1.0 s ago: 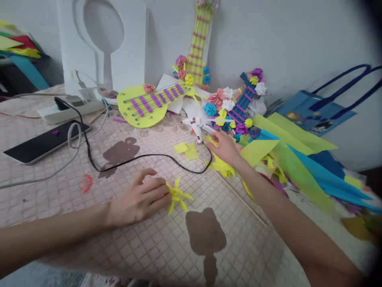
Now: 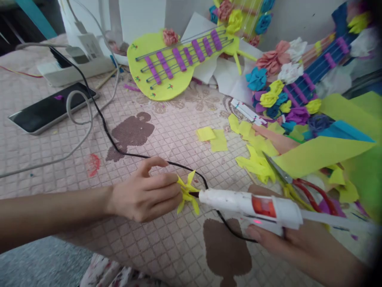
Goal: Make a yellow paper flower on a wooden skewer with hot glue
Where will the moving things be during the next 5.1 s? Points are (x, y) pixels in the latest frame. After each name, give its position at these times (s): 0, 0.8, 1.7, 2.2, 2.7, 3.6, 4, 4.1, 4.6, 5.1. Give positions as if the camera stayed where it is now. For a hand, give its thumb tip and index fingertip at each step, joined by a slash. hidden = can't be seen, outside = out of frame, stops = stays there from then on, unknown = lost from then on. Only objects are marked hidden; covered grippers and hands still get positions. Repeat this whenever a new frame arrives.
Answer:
white hot glue gun: (257, 210) (242, 205) (240, 205) (248, 209) (267, 203) (229, 109) stops
left hand: (174, 197)/(178, 198) (173, 197)/(175, 200) (174, 196)/(173, 199) (175, 193)/(175, 196) (179, 190)/(180, 192) (183, 193)/(180, 192) (184, 193)/(182, 191) (184, 193)/(182, 191) (185, 193)/(181, 193) (188, 195)/(188, 187)
right hand: (249, 226)/(244, 213) (239, 221)/(232, 212) (236, 220)/(237, 216) (241, 221)/(254, 228) (249, 213)/(248, 200) (229, 120)/(229, 115) (238, 130)/(247, 116) (240, 140)/(248, 125) (198, 192)/(201, 168) (198, 190)/(197, 168)

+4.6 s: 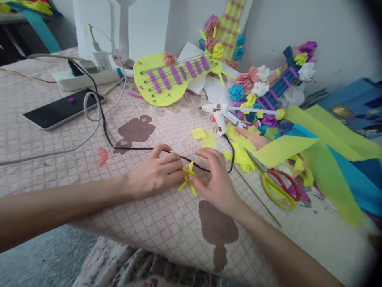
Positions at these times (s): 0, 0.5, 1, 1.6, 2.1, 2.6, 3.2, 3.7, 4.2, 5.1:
left hand: (184, 176)/(180, 178) (186, 177)/(186, 172) (179, 165)/(182, 161) (175, 158)/(177, 156) (175, 160)/(178, 158) (180, 156)/(182, 155) (180, 142)/(182, 144) (182, 149)/(183, 152) (183, 151)/(184, 154) (183, 157)/(182, 160)
right hand: (194, 175)/(196, 154) (194, 175)/(193, 155) (194, 176)/(193, 157) (197, 173)/(195, 157) (192, 175)/(192, 156) (228, 169)/(225, 161) (250, 171)/(250, 175) (248, 161)/(249, 155) (252, 159)/(251, 156) (253, 166)/(252, 170)

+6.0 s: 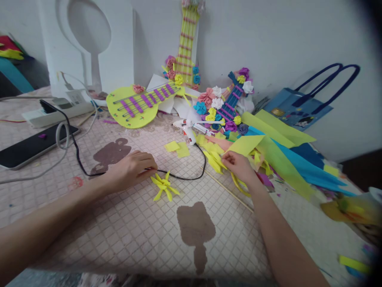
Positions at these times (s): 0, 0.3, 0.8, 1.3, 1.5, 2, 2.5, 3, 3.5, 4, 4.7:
left hand: (156, 169)/(156, 172) (157, 169)/(156, 173) (168, 160)/(169, 160) (218, 155)/(221, 156) (218, 156)/(219, 157) (217, 157)/(218, 158) (218, 154)/(221, 153) (216, 155)/(216, 155) (213, 155)/(216, 156) (225, 152)/(219, 154) (216, 157)/(218, 157)
right hand: (223, 161)/(224, 161) (224, 164)/(221, 163) (221, 163)/(219, 165) (238, 169)/(239, 171) (236, 166)/(236, 167) (226, 163)/(226, 163) (231, 161)/(230, 162) (239, 156)/(240, 159) (231, 159)/(232, 159) (229, 158)/(229, 155) (230, 157)/(230, 155)

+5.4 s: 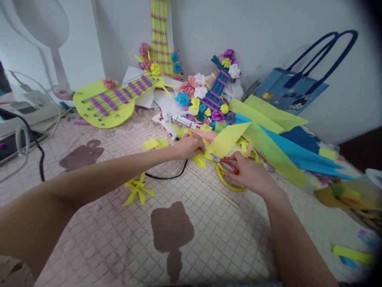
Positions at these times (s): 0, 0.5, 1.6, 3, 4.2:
wooden skewer: (213, 187) (213, 187) (209, 182) (171, 182) (167, 185)
red and yellow scissors: (224, 167) hidden (212, 167) stops
left hand: (199, 151)/(202, 155) (198, 153)/(201, 153) (129, 160)/(135, 161) (127, 200)/(124, 203) (119, 186)/(123, 187)

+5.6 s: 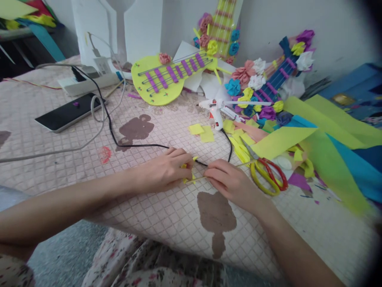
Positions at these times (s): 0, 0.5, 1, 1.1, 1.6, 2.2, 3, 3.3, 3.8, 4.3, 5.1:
left hand: (184, 177)/(189, 181) (183, 174)/(184, 175) (186, 173)/(184, 176) (186, 172)/(184, 176) (187, 178)/(187, 182) (193, 179)/(189, 184) (192, 176)/(193, 180) stops
right hand: (211, 178)/(203, 180) (207, 179)/(202, 182) (203, 179)/(200, 182) (203, 179)/(200, 182) (202, 181)/(198, 181) (201, 180)/(198, 181) (198, 180)/(197, 180) stops

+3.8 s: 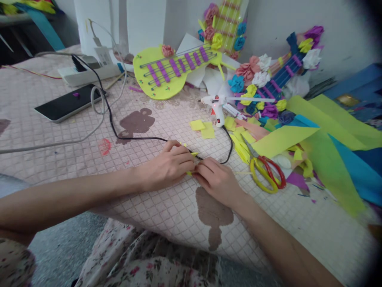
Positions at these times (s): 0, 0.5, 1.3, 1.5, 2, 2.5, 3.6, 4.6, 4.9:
yellow paper flower: (189, 159) (189, 158) (188, 158) (188, 157) (185, 154) (184, 153) (186, 152) stops
left hand: (190, 169)/(190, 173) (188, 168)/(188, 172) (190, 169)/(187, 172) (190, 169)/(188, 172) (189, 169)/(186, 173) (187, 169)/(186, 171) (184, 167)/(182, 170) stops
right hand: (196, 174)/(196, 176) (196, 174)/(196, 176) (195, 174)/(195, 176) (194, 174)/(194, 176) (194, 175)/(194, 176) (195, 173)/(193, 174) (192, 170)/(190, 171) (191, 171)/(192, 174) (192, 170)/(192, 174)

